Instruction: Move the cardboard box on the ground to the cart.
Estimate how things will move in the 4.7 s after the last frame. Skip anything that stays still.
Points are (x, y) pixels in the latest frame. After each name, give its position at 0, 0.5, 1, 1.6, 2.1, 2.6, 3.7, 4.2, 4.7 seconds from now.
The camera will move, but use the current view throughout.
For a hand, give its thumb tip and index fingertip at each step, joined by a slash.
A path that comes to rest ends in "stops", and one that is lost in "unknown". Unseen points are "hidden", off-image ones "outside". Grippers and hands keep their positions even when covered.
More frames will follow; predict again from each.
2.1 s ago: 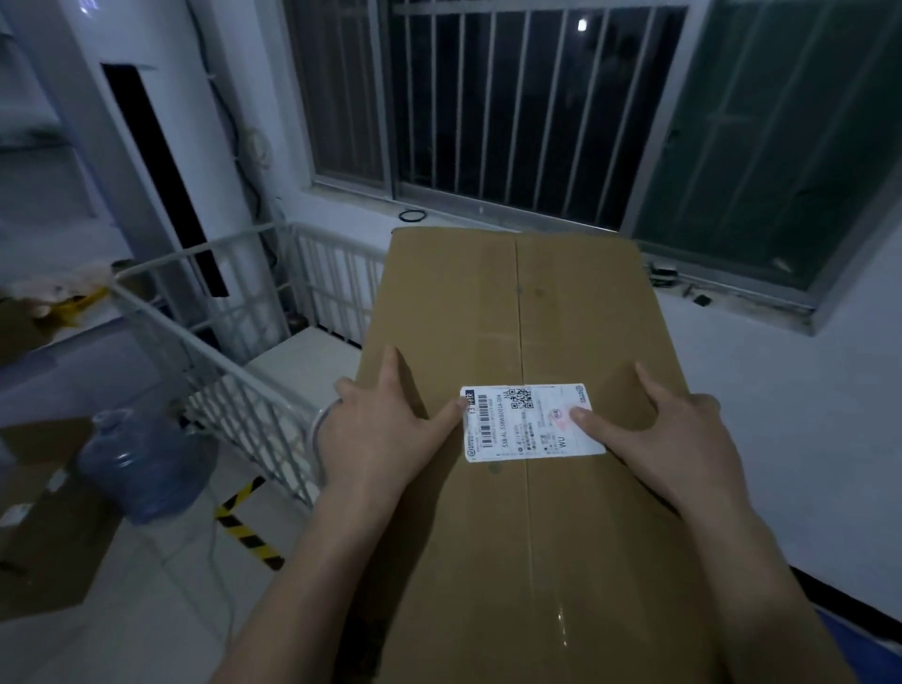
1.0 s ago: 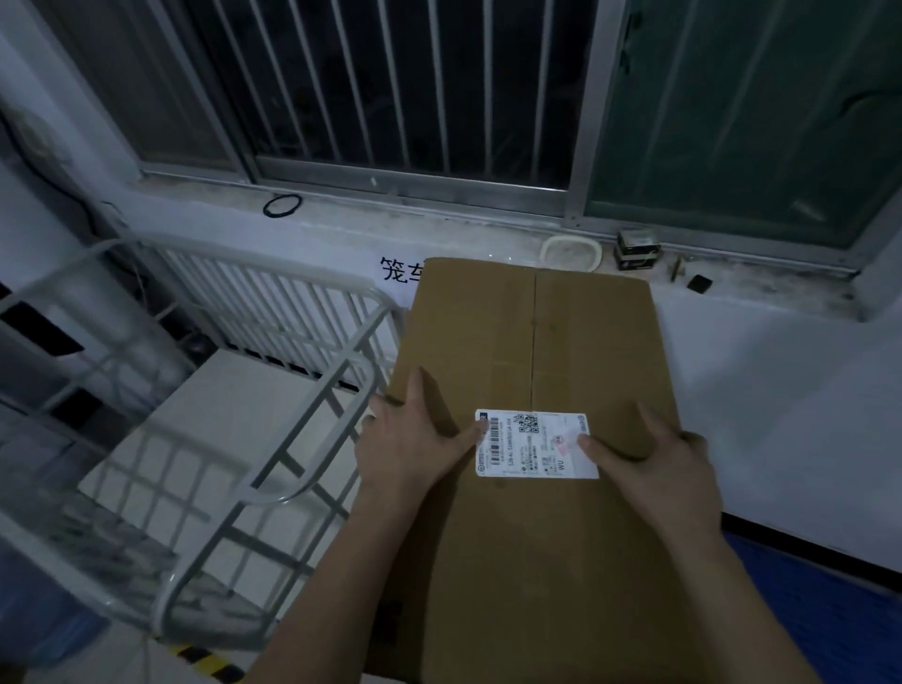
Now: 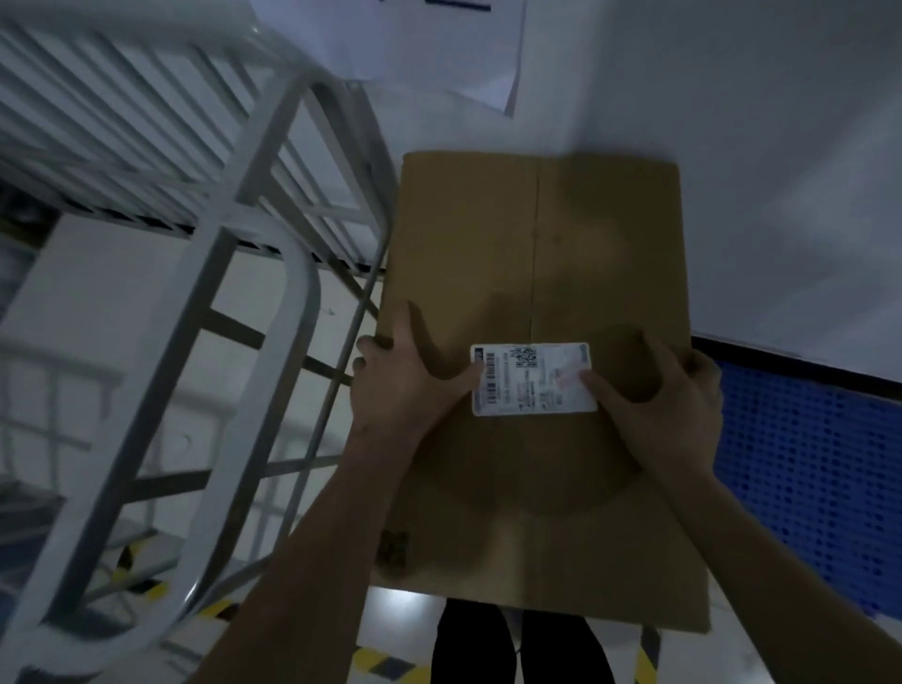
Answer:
large cardboard box with white label: (536, 388) (480, 365) (464, 363) (457, 360) (457, 360) (457, 360) hidden hidden hidden
left hand: (489, 368)/(401, 303) (443, 331)/(378, 276) (429, 341)/(366, 286) (435, 319)/(389, 319) unknown
right hand: (588, 373)/(647, 332) (525, 372)/(579, 338) (507, 366)/(557, 333) (532, 374)/(554, 338) outside unknown

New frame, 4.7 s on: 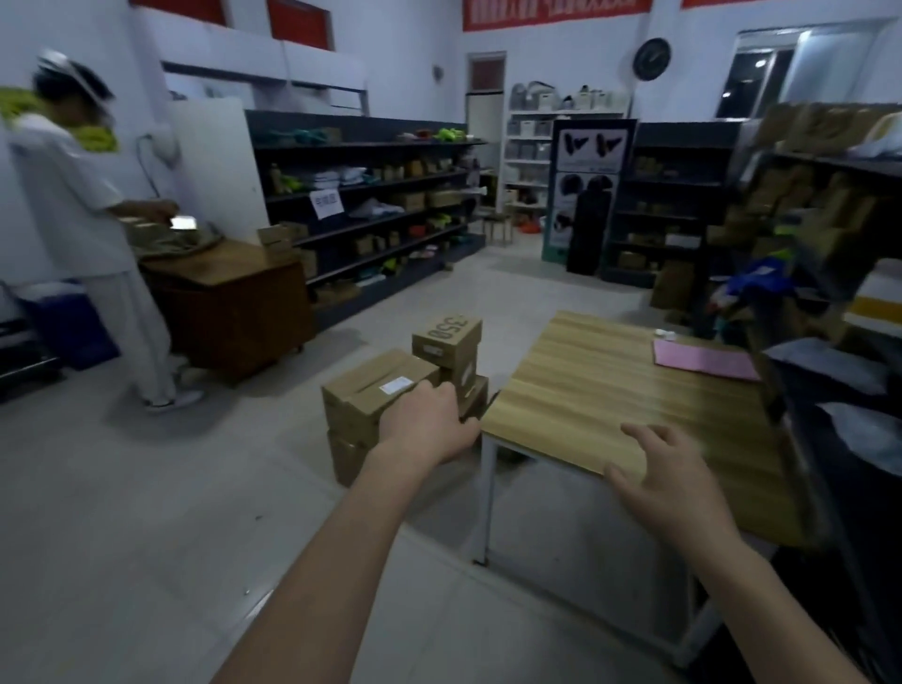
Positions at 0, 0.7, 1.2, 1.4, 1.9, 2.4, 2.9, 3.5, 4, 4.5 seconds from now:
left hand: (475, 416)/(451, 409) (374, 384)/(357, 379) (329, 339)/(319, 338) (327, 329)/(318, 329) (348, 304)/(338, 304) (338, 300)/(329, 301) (341, 322)/(335, 323) (361, 373)/(359, 371) (362, 379)/(354, 368) (371, 363)/(365, 353)
right hand: (606, 466)/(623, 426) (486, 386)/(494, 362) (419, 332)/(429, 316) (411, 323)/(422, 309) (409, 298)/(417, 287) (394, 294)/(402, 286) (393, 317)/(403, 313) (398, 384)/(414, 383) (403, 382)/(416, 377) (391, 367)/(414, 366)

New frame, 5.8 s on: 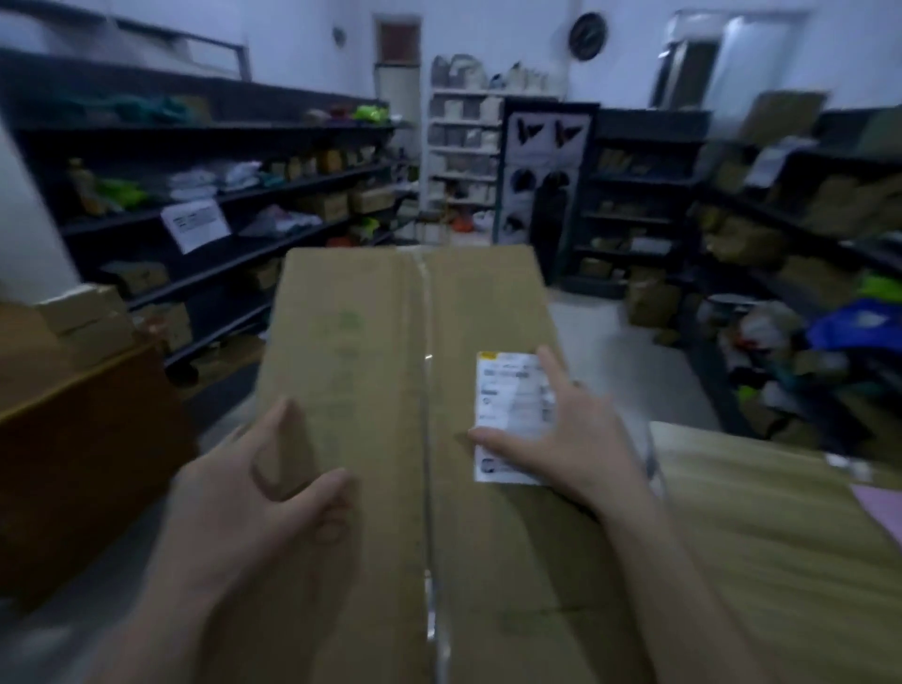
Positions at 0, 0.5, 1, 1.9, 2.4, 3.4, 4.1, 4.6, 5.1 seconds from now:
taped cardboard box with green print and yellow-marked label: (427, 472) (530, 523) outside hidden hidden hidden hidden hidden hidden
left hand: (348, 481)/(289, 393) (481, 453)/(391, 383) outside unknown
right hand: (472, 435)/(539, 345) (580, 483)/(678, 390) outside unknown

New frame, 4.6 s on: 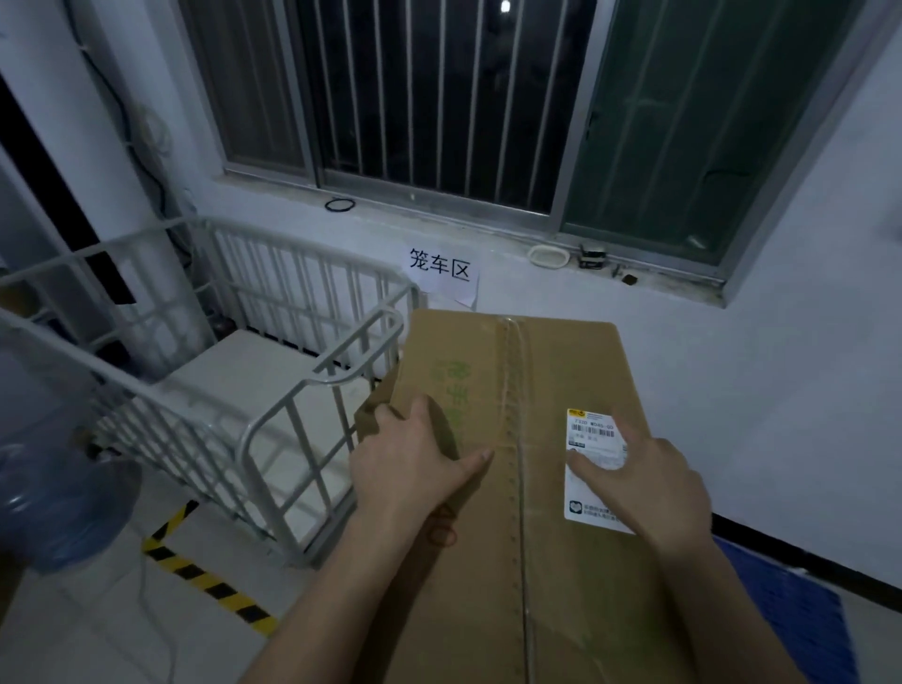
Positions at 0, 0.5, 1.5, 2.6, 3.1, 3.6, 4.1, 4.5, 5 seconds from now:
taped cardboard box with green print and yellow-marked label: (519, 494) (546, 420) (539, 372) (528, 406) (560, 437) (548, 429) (523, 461) (520, 469) (520, 473)
left hand: (492, 448)/(422, 412) (526, 369)/(479, 335) (525, 333)/(493, 314) (516, 379)/(496, 355) (545, 405)/(522, 384) (542, 408)/(521, 379) (521, 452)/(499, 420) (515, 466)/(499, 431) (514, 471)/(498, 438)
right hand: (568, 449)/(605, 413) (595, 391)/(638, 372) (574, 346)/(603, 335) (553, 394)/(580, 389) (591, 455)/(619, 449) (575, 416)/(603, 416) (544, 458)/(568, 451) (539, 470)/(561, 465) (541, 474)/(561, 468)

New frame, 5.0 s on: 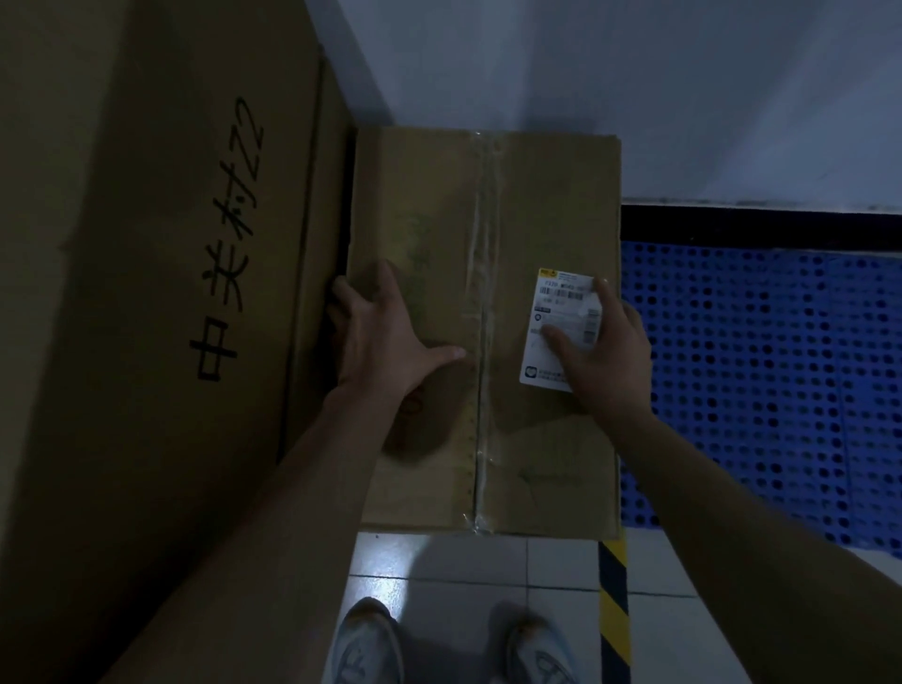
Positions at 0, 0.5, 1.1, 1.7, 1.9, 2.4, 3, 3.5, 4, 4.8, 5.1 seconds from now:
left hand: (467, 353)/(381, 260) (443, 341)/(392, 288) unknown
right hand: (549, 324)/(602, 277) (538, 323)/(578, 273) (753, 426)/(761, 264) unknown

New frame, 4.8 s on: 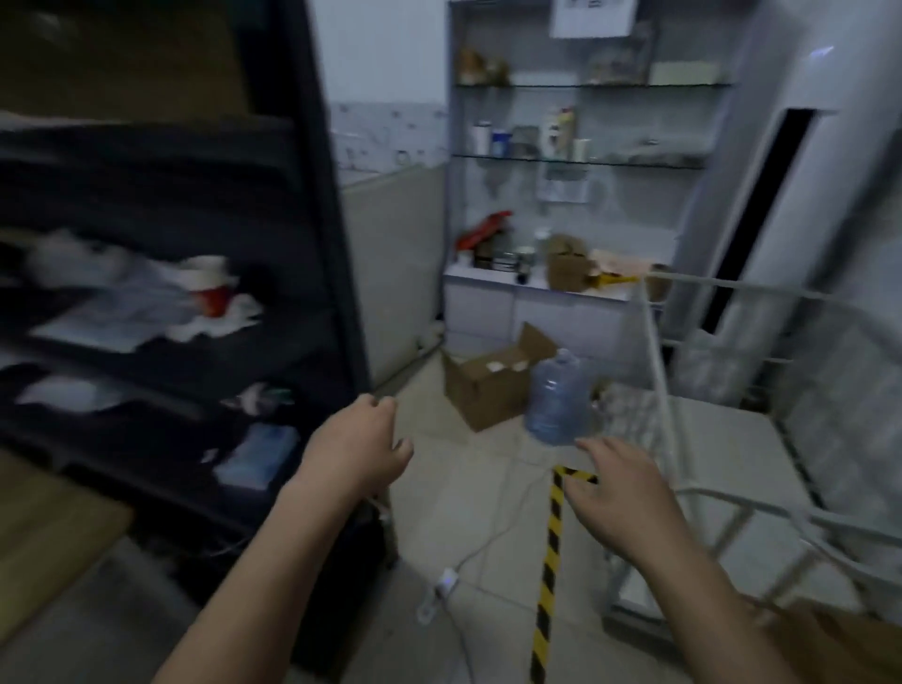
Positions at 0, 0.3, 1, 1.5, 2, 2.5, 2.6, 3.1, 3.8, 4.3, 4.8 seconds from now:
left hand: (411, 432)/(392, 413) (184, 481)/(173, 466) outside unknown
right hand: (565, 471)/(575, 437) (357, 485)/(377, 446) outside outside unknown

